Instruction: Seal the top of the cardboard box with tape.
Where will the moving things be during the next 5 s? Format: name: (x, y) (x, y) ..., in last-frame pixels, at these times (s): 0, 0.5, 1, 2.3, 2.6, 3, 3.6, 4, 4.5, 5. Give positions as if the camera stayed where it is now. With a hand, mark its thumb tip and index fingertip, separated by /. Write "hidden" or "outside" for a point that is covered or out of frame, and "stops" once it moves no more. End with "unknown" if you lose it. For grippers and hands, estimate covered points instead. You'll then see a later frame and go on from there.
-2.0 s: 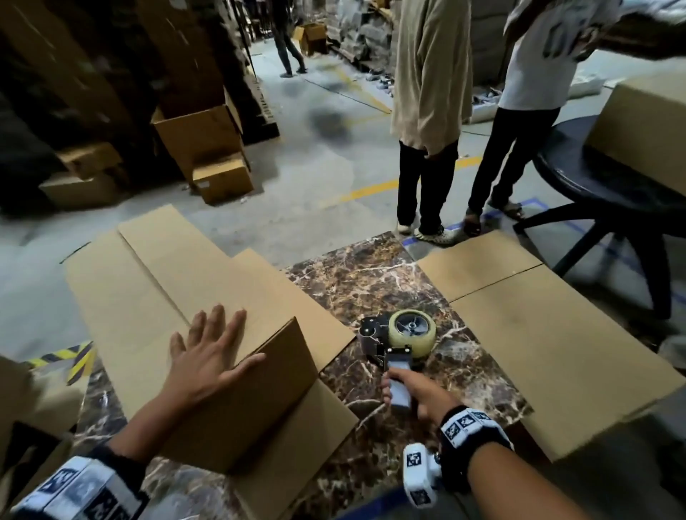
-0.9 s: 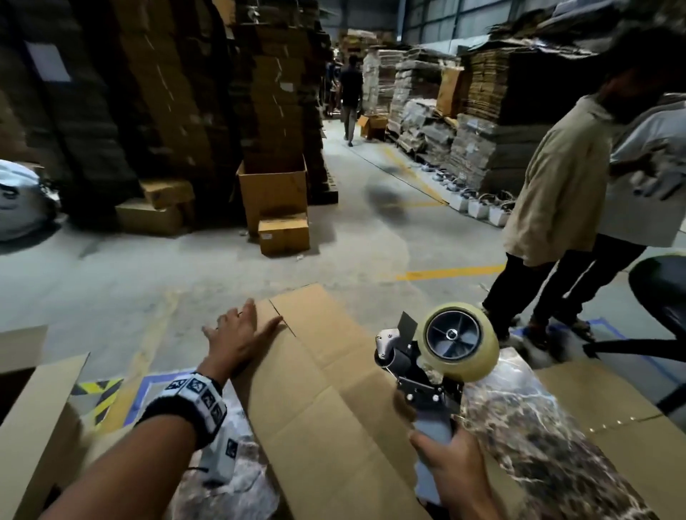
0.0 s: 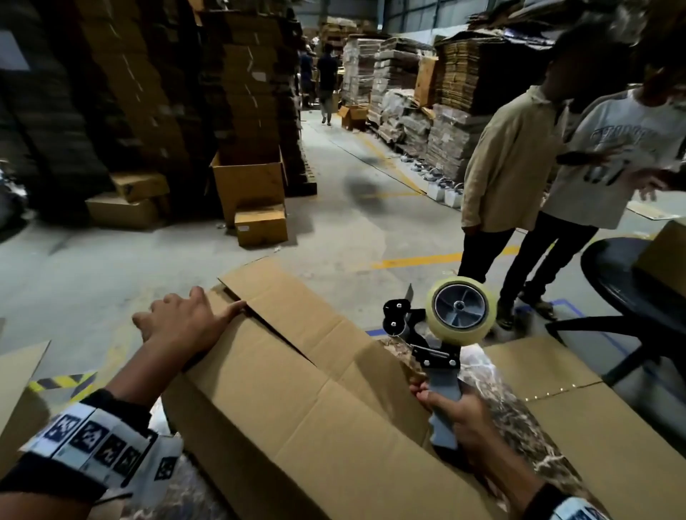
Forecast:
long brown cardboard box: (322, 402) (387, 477) (435, 491) (366, 479) (367, 490) (372, 495) (371, 491) (386, 497) (384, 510) (416, 517)
tape dispenser gun with tape roll: (442, 338) (454, 348) (489, 352) (266, 382) (261, 389) (260, 400) (264, 404) (267, 413) (258, 418) (334, 435)
left hand: (246, 302)/(198, 302) (263, 393)/(184, 408) (307, 458)/(275, 424) (222, 432)/(237, 412) (237, 426)/(244, 410) (219, 446)/(225, 439) (240, 464)/(246, 448) (248, 473)/(257, 460) (267, 497)/(273, 477) (268, 504)/(270, 456)
right hand: (419, 399)/(417, 389) (475, 416)/(472, 399) (537, 421)/(531, 402) (296, 443)/(299, 434) (298, 451)/(299, 440) (301, 457)/(300, 449) (304, 462)/(309, 455) (313, 463)/(308, 453) (322, 461)/(315, 458) (399, 475)/(395, 472)

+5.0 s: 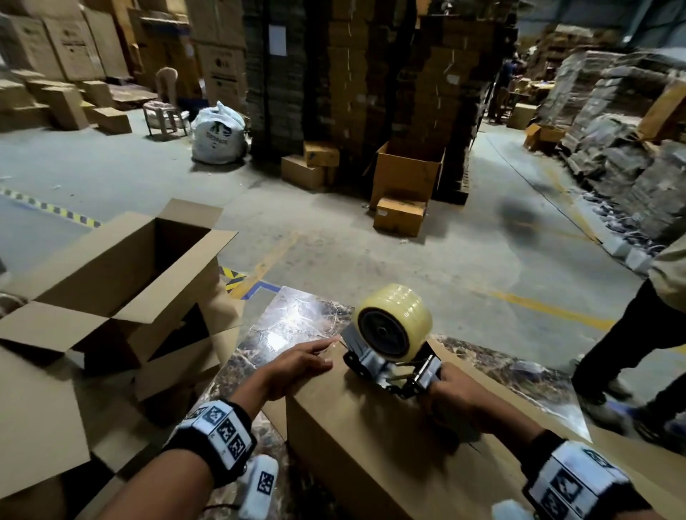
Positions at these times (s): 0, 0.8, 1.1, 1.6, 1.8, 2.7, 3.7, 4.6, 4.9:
long brown cardboard box: (429, 450) (420, 440) (403, 436) (407, 432) (415, 446) (435, 465) (435, 463) (426, 478) (435, 466)
tape dispenser gun with tape roll: (391, 346) (390, 335) (381, 317) (400, 337) (416, 357) (476, 415) (531, 471) (537, 501) (538, 486)
left hand: (329, 368)/(341, 345) (341, 347)/(346, 336) (335, 328)/(345, 321) (337, 338)/(353, 318) (341, 338)/(354, 318) (380, 382)/(388, 343) (419, 435)/(429, 381) (459, 519)/(462, 426) (464, 512)/(463, 420)
right hand: (429, 400)/(426, 398) (418, 395)/(416, 389) (389, 366)/(387, 362) (409, 390)/(403, 382) (421, 409)/(411, 391) (497, 489)/(490, 482) outside outside outside

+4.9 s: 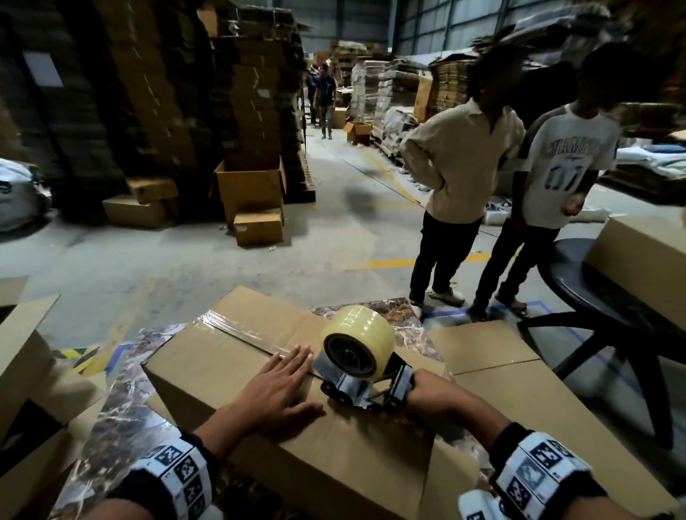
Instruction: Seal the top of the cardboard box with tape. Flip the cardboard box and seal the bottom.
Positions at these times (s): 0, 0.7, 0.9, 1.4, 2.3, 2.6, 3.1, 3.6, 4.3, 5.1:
long brown cardboard box: (300, 391) (256, 370) (254, 363) (271, 370) (290, 372) (300, 376) (300, 373) (305, 371) (321, 368) (266, 353)
tape dispenser gun with tape roll: (361, 362) (308, 332) (307, 328) (362, 348) (369, 347) (400, 364) (422, 388) (411, 415) (433, 401) (434, 401)
left hand: (323, 406)/(315, 351) (290, 370)/(280, 339) (288, 367)/(282, 340) (296, 371)/(282, 332) (367, 405)/(316, 355) (374, 407)/(334, 354) (374, 403)/(356, 362) (376, 402)/(356, 363) (374, 390)/(353, 361) (342, 385)/(342, 371)
right hand: (396, 412)/(392, 411) (334, 368)/(332, 366) (337, 371)/(333, 366) (397, 392)/(391, 386) (411, 396)/(412, 391) (444, 420)/(437, 416) (463, 430)/(448, 420) (437, 470)/(437, 470) (425, 422)/(430, 428) (395, 346)/(393, 343)

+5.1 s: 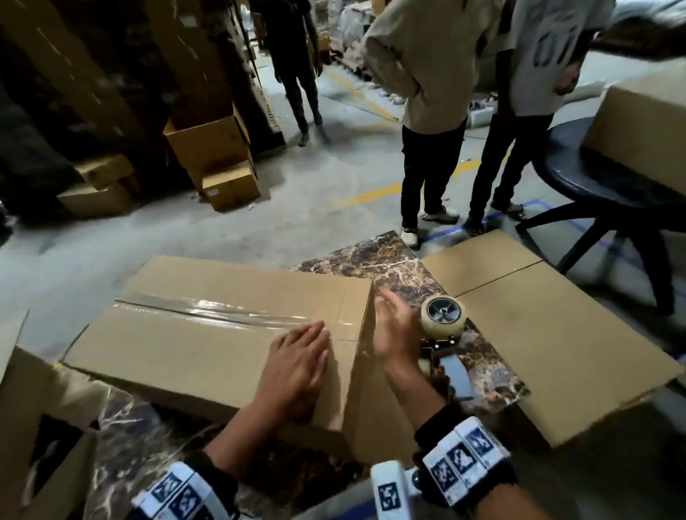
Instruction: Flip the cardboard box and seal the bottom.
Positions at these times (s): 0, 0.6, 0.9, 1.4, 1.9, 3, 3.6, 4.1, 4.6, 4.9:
long brown cardboard box: (236, 338) (206, 336) (205, 335) (207, 334) (208, 336) (233, 336) (237, 337) (229, 343) (221, 338) (220, 343)
left hand: (328, 353)/(330, 334) (299, 344)/(309, 305) (296, 343)/(306, 304) (294, 344)/(303, 305) (295, 341)/(289, 303) (259, 314)/(210, 305) (256, 338)/(255, 312) (247, 349)/(253, 346) (228, 339)/(239, 303) (212, 339)/(220, 303)
right hand: (381, 297)/(379, 292) (337, 316)/(356, 326) (324, 318)/(358, 324) (335, 319)/(354, 330) (325, 320)/(368, 314) (295, 315)/(314, 280) (281, 340)/(289, 338) (255, 314)/(274, 309) (227, 345)/(245, 304) (216, 349)/(248, 303)

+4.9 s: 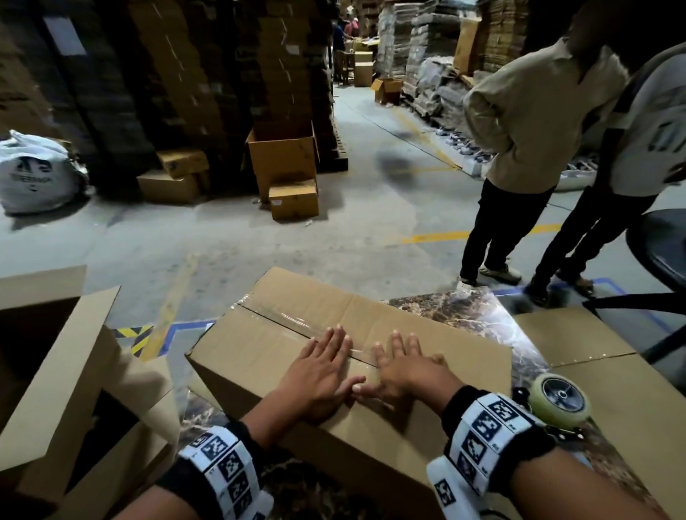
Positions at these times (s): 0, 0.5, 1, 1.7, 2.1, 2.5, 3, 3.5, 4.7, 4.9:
long brown cardboard box: (354, 381) (349, 379) (348, 375) (307, 367) (275, 356) (279, 347) (274, 349) (332, 332) (355, 320) (350, 320)
left hand: (362, 379)/(350, 335) (294, 325)/(262, 302) (257, 298)/(236, 313) (191, 321)/(178, 349) (143, 353)/(143, 373) (133, 363)/(150, 375) (132, 367)/(151, 370) (270, 375)/(287, 377) (327, 391)/(333, 326) (337, 382)/(334, 324)
right hand: (353, 388)/(377, 341) (324, 388)/(368, 344) (328, 393)/(361, 343) (287, 387)/(308, 341) (269, 348)/(279, 314) (240, 352)/(265, 314) (250, 334)/(248, 307) (303, 329)/(322, 301) (336, 396)/(345, 367) (345, 350)/(362, 321)

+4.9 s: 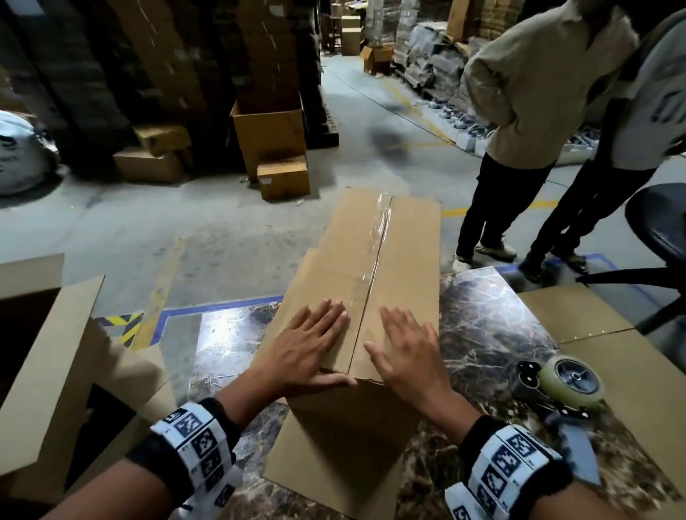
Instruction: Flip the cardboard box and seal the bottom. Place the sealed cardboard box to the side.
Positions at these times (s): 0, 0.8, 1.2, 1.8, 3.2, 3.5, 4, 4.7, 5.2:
long brown cardboard box: (364, 311) (368, 303) (372, 286) (372, 262) (370, 304) (368, 326) (370, 348) (407, 334) (267, 405)
left hand: (354, 379)/(346, 315) (373, 314)/(361, 277) (374, 321)/(353, 298) (398, 272)/(374, 240) (391, 291)/(371, 261) (345, 330)/(328, 288) (305, 361)/(301, 364) (303, 437)/(335, 428) (171, 472)/(239, 462)
right hand: (363, 345)/(376, 311) (373, 295)/(385, 265) (369, 264)/(368, 236) (374, 236)/(385, 204) (398, 295)/(402, 264) (413, 333)/(436, 298) (451, 379)/(426, 388) (437, 346)/(422, 302) outside/(283, 513)

